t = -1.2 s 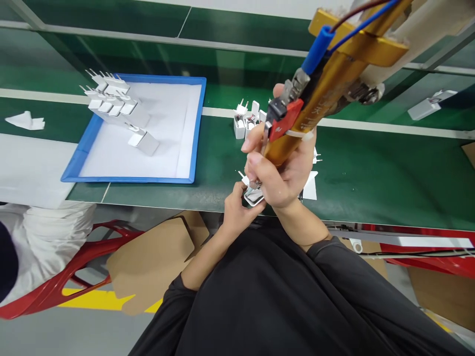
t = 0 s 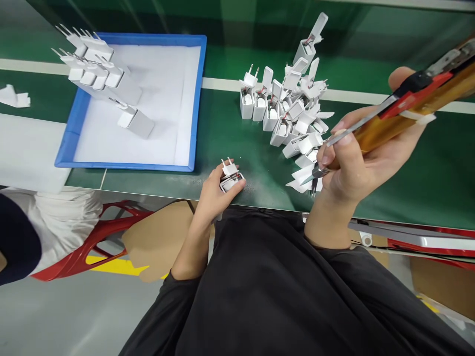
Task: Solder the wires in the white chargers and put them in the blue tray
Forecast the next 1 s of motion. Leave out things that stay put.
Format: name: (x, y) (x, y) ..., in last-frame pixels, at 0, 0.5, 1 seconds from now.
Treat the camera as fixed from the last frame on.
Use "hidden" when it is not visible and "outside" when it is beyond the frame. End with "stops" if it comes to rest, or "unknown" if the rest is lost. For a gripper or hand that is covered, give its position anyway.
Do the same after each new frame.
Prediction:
gold soldering iron with wire feeder: (408, 109) (421, 105) (425, 105)

